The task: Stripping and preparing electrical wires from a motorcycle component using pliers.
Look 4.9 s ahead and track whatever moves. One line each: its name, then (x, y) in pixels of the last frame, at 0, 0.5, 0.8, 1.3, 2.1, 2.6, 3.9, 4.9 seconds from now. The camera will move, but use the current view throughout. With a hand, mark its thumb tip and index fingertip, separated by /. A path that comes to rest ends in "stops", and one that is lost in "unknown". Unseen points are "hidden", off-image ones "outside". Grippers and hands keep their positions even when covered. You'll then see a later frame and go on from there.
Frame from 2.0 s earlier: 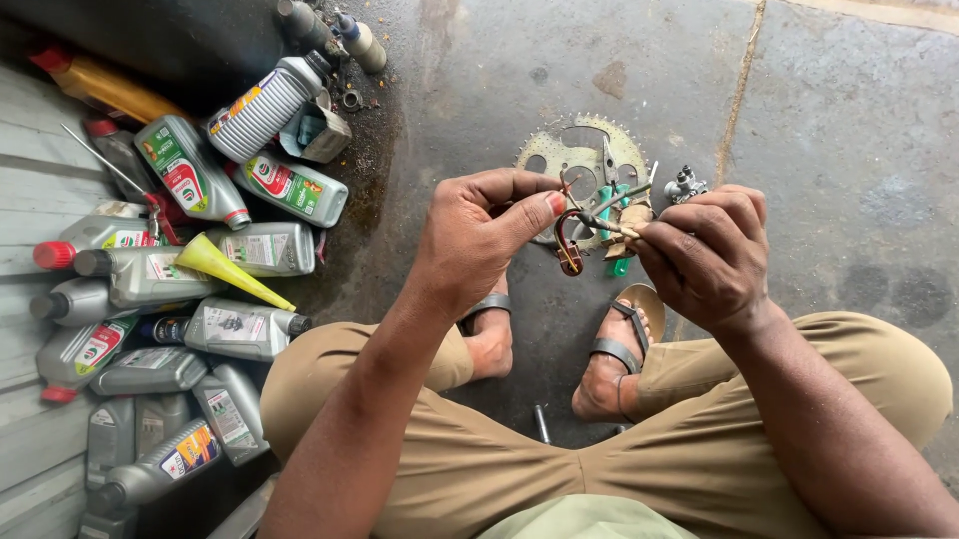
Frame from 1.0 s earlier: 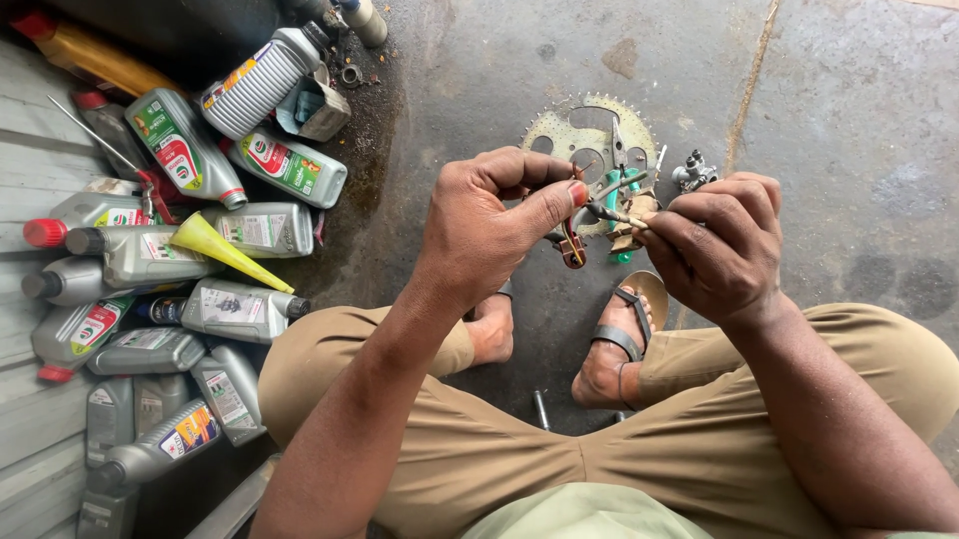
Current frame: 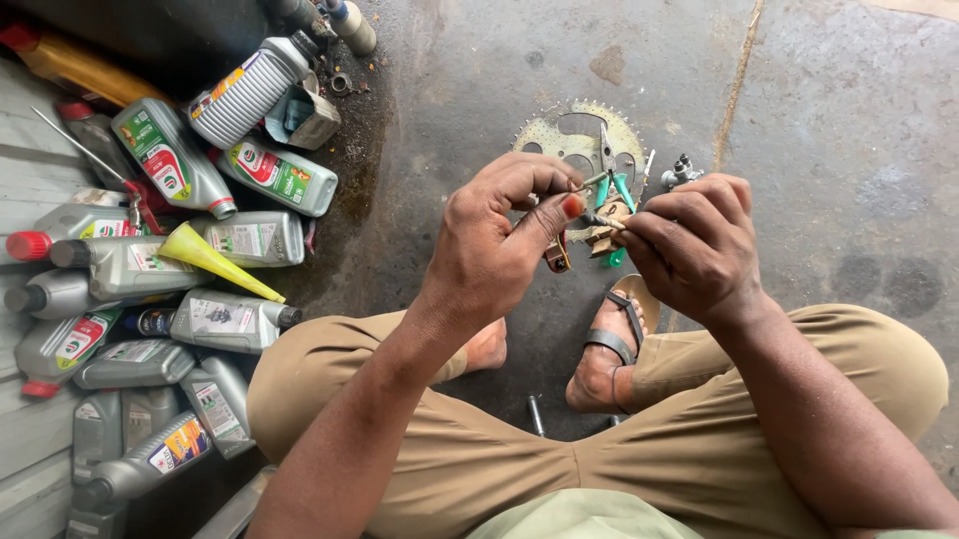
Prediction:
multicolored wire harness with small socket: (587, 220) (564, 264) (557, 310) (547, 328) (577, 285) (566, 305) (591, 263) (583, 221)
left hand: (574, 198)/(577, 195) (582, 225)/(589, 227) (589, 270)/(590, 281) (584, 305)/(582, 308) (568, 279)/(570, 279) (578, 284)/(582, 278) (565, 251)/(570, 257) (577, 192)/(580, 203)
right hand: (614, 231)/(631, 225) (613, 245)/(634, 219) (610, 260)/(621, 241) (611, 294)/(593, 277) (613, 258)/(605, 256) (601, 286)/(602, 271) (623, 243)/(620, 242) (596, 216)/(607, 198)

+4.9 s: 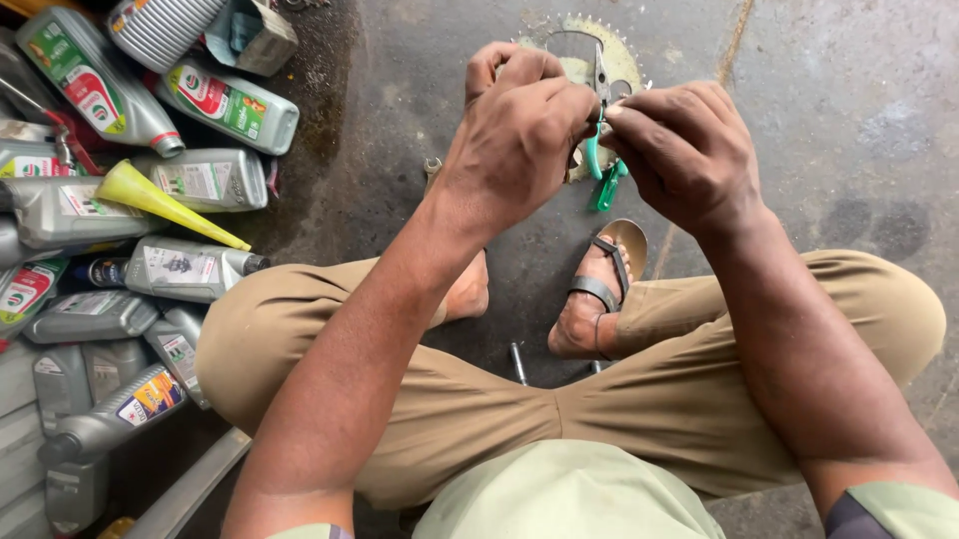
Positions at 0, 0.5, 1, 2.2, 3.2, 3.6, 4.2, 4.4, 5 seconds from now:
multicolored wire harness with small socket: (584, 142) (572, 150) (572, 139) (662, 161) (619, 149) (597, 138) (604, 149) (563, 184) (587, 132)
left hand: (578, 107)/(582, 120) (558, 106)/(567, 119) (569, 106)/(573, 107) (580, 136)/(611, 116) (584, 104)/(585, 97) (584, 132)/(581, 137) (599, 132)/(594, 131) (591, 136)/(585, 142) (591, 112)/(577, 117)
right hand: (599, 137)/(612, 113) (611, 119)/(618, 104) (599, 144)/(608, 98) (614, 170)/(601, 157) (593, 154)/(606, 112) (611, 129)/(636, 96) (623, 160)/(625, 145) (611, 165)/(633, 134) (615, 141)/(629, 126)

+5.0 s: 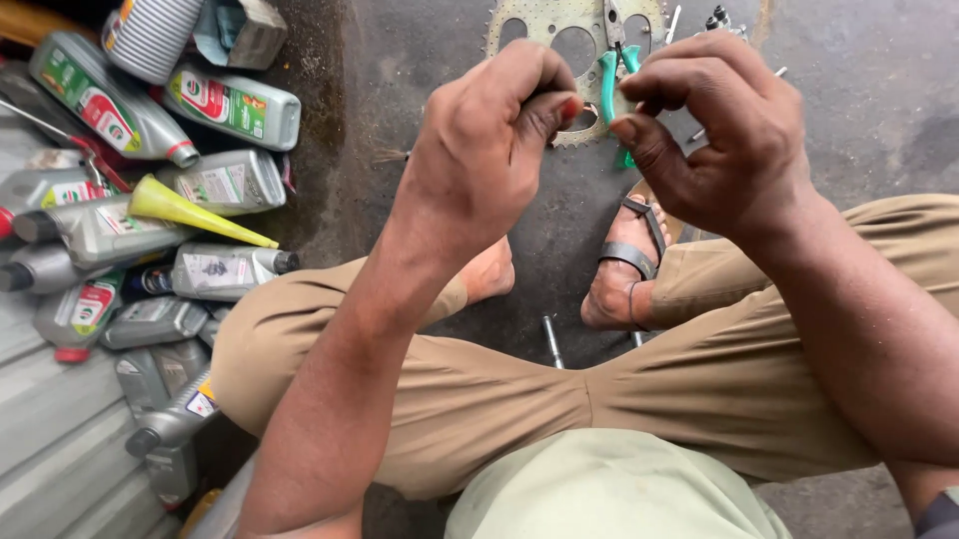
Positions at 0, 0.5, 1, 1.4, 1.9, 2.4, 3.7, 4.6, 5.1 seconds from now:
multicolored wire harness with small socket: (575, 120) (594, 134) (567, 129) (553, 121) (660, 106) (636, 134) (635, 117) (638, 101) (634, 100)
left hand: (577, 95)/(561, 104) (567, 109)/(577, 99) (576, 83)/(562, 82) (501, 59)/(515, 58) (555, 125)/(534, 57) (533, 114)/(537, 94) (533, 69)/outside (531, 84)/(481, 7) (524, 72)/(547, 62)
right hand: (618, 119)/(635, 96) (606, 109)/(619, 108) (599, 92)/(597, 98) (504, 208)/(560, 61) (653, 115)/(620, 114) (658, 134)/(619, 133) (651, 111)/(613, 117) (651, 112)/(613, 123) (656, 112)/(623, 108)

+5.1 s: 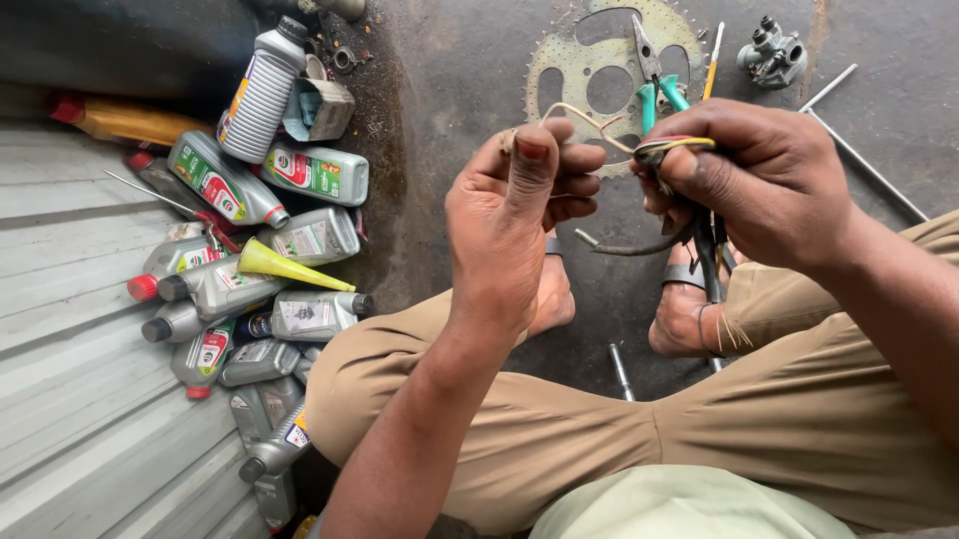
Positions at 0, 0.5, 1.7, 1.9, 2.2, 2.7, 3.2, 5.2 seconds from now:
multicolored wire harness with small socket: (652, 154) (671, 134) (583, 194) (594, 201) (617, 217) (617, 227) (621, 220) (618, 202)
left hand: (534, 151)/(566, 127) (560, 166)/(601, 157) (566, 163)/(525, 85) (577, 173)/(542, 91) (600, 202)/(591, 109) (593, 211)/(616, 127) (589, 207)/(620, 132) (598, 149)/(614, 143)
right hand: (678, 161)/(648, 157) (686, 140)/(674, 123) (624, 158)/(640, 142) (623, 172)/(640, 142) (611, 183)/(634, 148) (649, 187)/(653, 175) (637, 175)/(649, 162) (665, 120)/(678, 118)

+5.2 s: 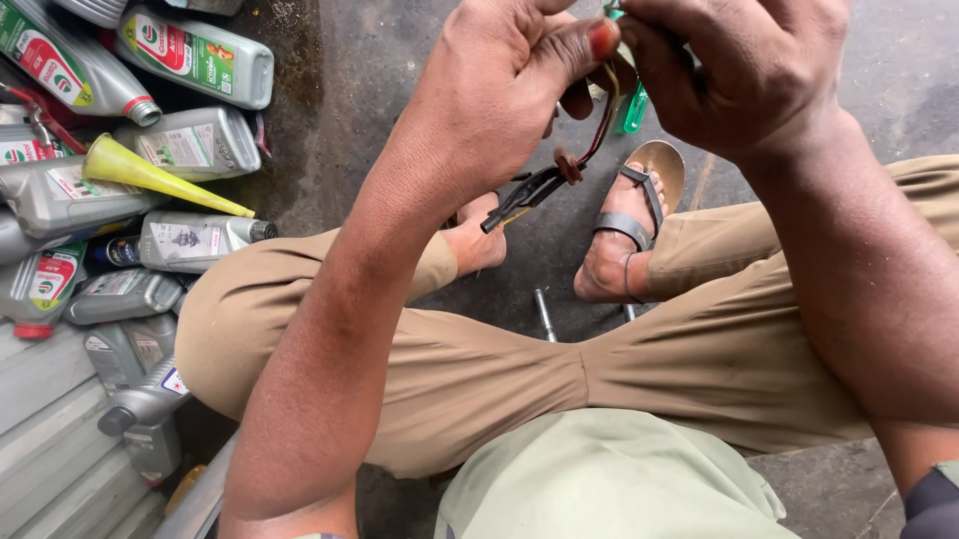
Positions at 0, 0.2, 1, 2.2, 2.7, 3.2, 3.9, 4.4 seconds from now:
multicolored wire harness with small socket: (602, 112) (609, 108) (612, 162) (635, 72) (621, 46) (632, 79) (576, 106) (584, 116)
left hand: (602, 29)/(617, 30) (608, 23)/(625, 9) (629, 108)/(666, 77) (647, 77)/(622, 13) (631, 49)/(610, 6) (646, 77)/(638, 45) (563, 21)/(571, 30) (565, 46)/(579, 59)
right hand: (662, 23)/(673, 25) outside/(665, 29) outside outside outside outside outside outside

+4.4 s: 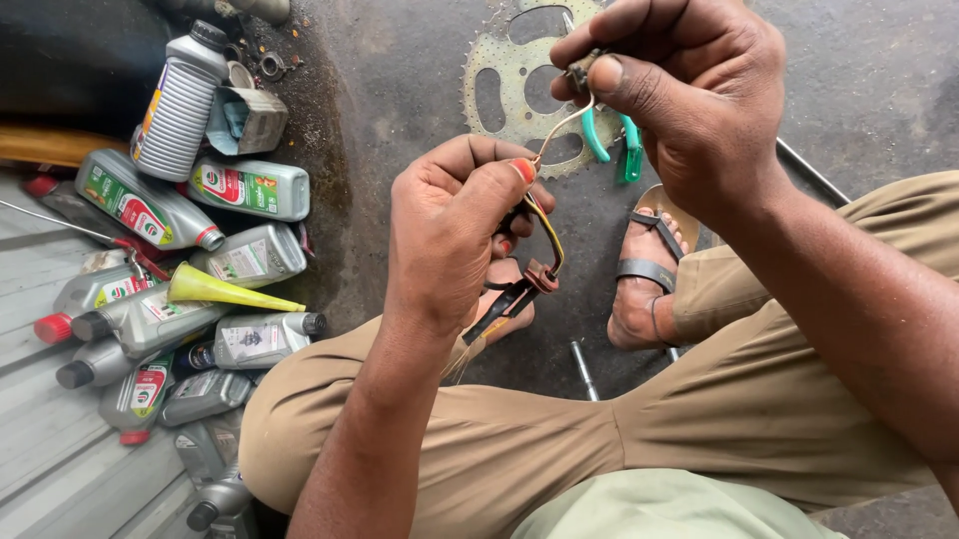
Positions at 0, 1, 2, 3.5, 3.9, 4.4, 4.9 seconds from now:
multicolored wire harness with small socket: (542, 217) (547, 209) (548, 200) (542, 187) (552, 191) (557, 186) (557, 123)
left hand: (516, 162)/(533, 167) (533, 173)/(554, 142) (522, 176)/(548, 164) (535, 176)/(548, 134) (544, 187)/(555, 128) (541, 188)/(547, 106) (529, 173)/(582, 120)
right hand: (604, 66)/(599, 44) (546, 142)/(555, 99) (637, 83)/(606, 51) (561, 164)/(546, 163) (577, 168)/(578, 160) (558, 136)/(572, 116) (595, 117)/(584, 131)

